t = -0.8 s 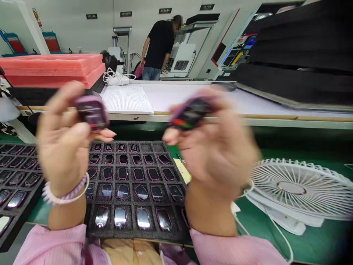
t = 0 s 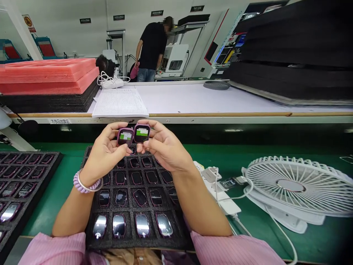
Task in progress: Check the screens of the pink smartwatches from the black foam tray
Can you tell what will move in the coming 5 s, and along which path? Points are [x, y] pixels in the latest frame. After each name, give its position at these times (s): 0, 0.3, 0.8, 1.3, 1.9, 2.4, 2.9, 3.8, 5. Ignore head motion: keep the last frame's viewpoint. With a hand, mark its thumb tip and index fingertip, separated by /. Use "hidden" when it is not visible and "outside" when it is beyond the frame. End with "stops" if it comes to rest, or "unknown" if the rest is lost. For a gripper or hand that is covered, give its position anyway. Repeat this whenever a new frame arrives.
pink smartwatch: [142, 133] [145, 137] [145, 138] [142, 138] [143, 136] [141, 139] [142, 140] [142, 139] [145, 143]
left hand: [131, 148]/[127, 126] [131, 146]/[127, 129] [130, 145]/[127, 131] [133, 139]/[126, 134] [132, 147]/[125, 131] [133, 139]/[125, 135] [136, 139]/[124, 135] [130, 145]/[126, 129] [131, 135]/[126, 133]
right hand: [142, 145]/[138, 124] [143, 144]/[141, 127] [143, 147]/[140, 128] [139, 134]/[136, 129] [138, 145]/[137, 127] [139, 139]/[136, 130] [141, 133]/[136, 131] [141, 134]/[138, 130] [141, 132]/[140, 134]

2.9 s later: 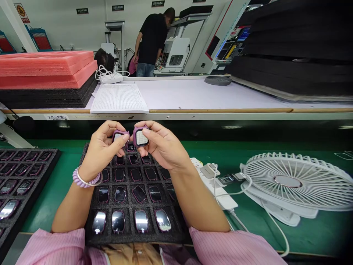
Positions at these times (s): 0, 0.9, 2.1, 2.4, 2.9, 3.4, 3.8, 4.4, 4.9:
pink smartwatch: [120, 137] [124, 135] [126, 138] [123, 135] [121, 132] [120, 131] [119, 129] [121, 132] [141, 140]
pink smartwatch: [141, 137] [142, 135] [144, 139] [142, 136] [144, 136] [139, 134] [136, 134] [143, 133] [159, 134]
left hand: [135, 136]/[123, 132] [129, 142]/[125, 125] [131, 131]/[125, 130] [126, 128]/[123, 126] [120, 124]/[121, 122] [120, 123]/[120, 122] [117, 123]/[119, 118] [132, 139]/[125, 125] [144, 146]/[142, 137]
right hand: [140, 130]/[135, 127] [141, 131]/[137, 126] [140, 128]/[139, 131] [132, 144]/[136, 127] [135, 135]/[138, 128] [139, 131]/[134, 124] [134, 145]/[131, 122] [142, 130]/[136, 124] [156, 143]/[152, 129]

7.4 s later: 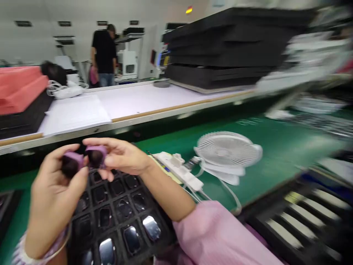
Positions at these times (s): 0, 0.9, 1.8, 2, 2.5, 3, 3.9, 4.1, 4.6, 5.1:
pink smartwatch: [72, 164] [61, 160] [61, 162] [61, 163] [61, 163] [62, 163] [64, 163] [65, 163] [76, 152] [81, 155]
pink smartwatch: [96, 156] [95, 151] [99, 150] [98, 151] [93, 155] [94, 155] [96, 155] [95, 157] [98, 148] [100, 148]
left hand: [85, 167]/[76, 148] [80, 157]/[70, 142] [80, 158]/[69, 143] [80, 159]/[69, 143] [80, 160]/[67, 144] [82, 160]/[69, 144] [84, 158]/[71, 144] [84, 157]/[72, 144] [81, 150]/[77, 135] [87, 155]/[84, 141]
right hand: [103, 164]/[82, 144] [95, 153]/[86, 136] [99, 147]/[89, 137] [98, 149]/[90, 137] [99, 156]/[91, 141] [99, 156]/[91, 141] [98, 157]/[89, 142] [98, 157]/[89, 143] [97, 149]/[94, 138] [98, 153]/[95, 139]

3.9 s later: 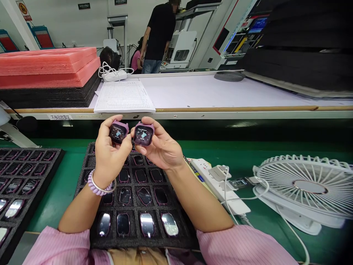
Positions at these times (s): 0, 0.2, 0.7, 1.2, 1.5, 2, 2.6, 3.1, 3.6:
pink smartwatch: [119, 132] [119, 132] [125, 127] [129, 130] [129, 130] [129, 131] [132, 132] stops
left hand: [130, 135]/[121, 118] [130, 134]/[121, 119] [127, 127]/[123, 113] [131, 133]/[129, 120] [131, 134]/[129, 121] [133, 134]/[128, 121] [131, 129]/[131, 122] [132, 133]/[131, 122] [133, 136]/[132, 121]
right hand: [149, 135]/[137, 121] [148, 136]/[137, 121] [142, 130]/[139, 119] [142, 133]/[140, 120] [141, 131]/[139, 120] [141, 136]/[140, 120] [146, 125]/[142, 121] [139, 134]/[141, 121] [142, 130]/[141, 121]

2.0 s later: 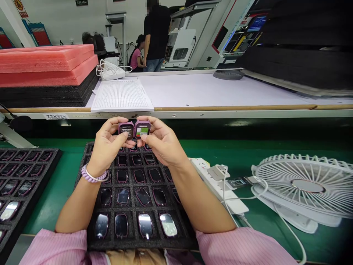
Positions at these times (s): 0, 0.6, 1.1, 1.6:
right hand: [138, 136]/[138, 119] [144, 125]/[140, 120] [137, 134]/[139, 121] [139, 130]/[139, 121]

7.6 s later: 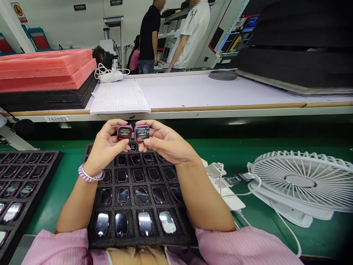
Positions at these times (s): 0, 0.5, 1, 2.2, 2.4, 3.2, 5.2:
pink smartwatch: [125, 133] [129, 135] [129, 135] [121, 85] [123, 81] [122, 129] hidden
pink smartwatch: [142, 133] [145, 133] [144, 133] [141, 85] [143, 82] [137, 129] hidden
left hand: [131, 141]/[125, 125] [129, 136]/[129, 125] [127, 137]/[128, 124] [132, 94]/[121, 67] [136, 91]/[124, 63] [129, 135]/[123, 117] unknown
right hand: [142, 142]/[136, 125] [139, 137]/[138, 126] [139, 139]/[138, 126] [141, 98]/[136, 71] [142, 96]/[137, 68] [137, 136]/[132, 119] unknown

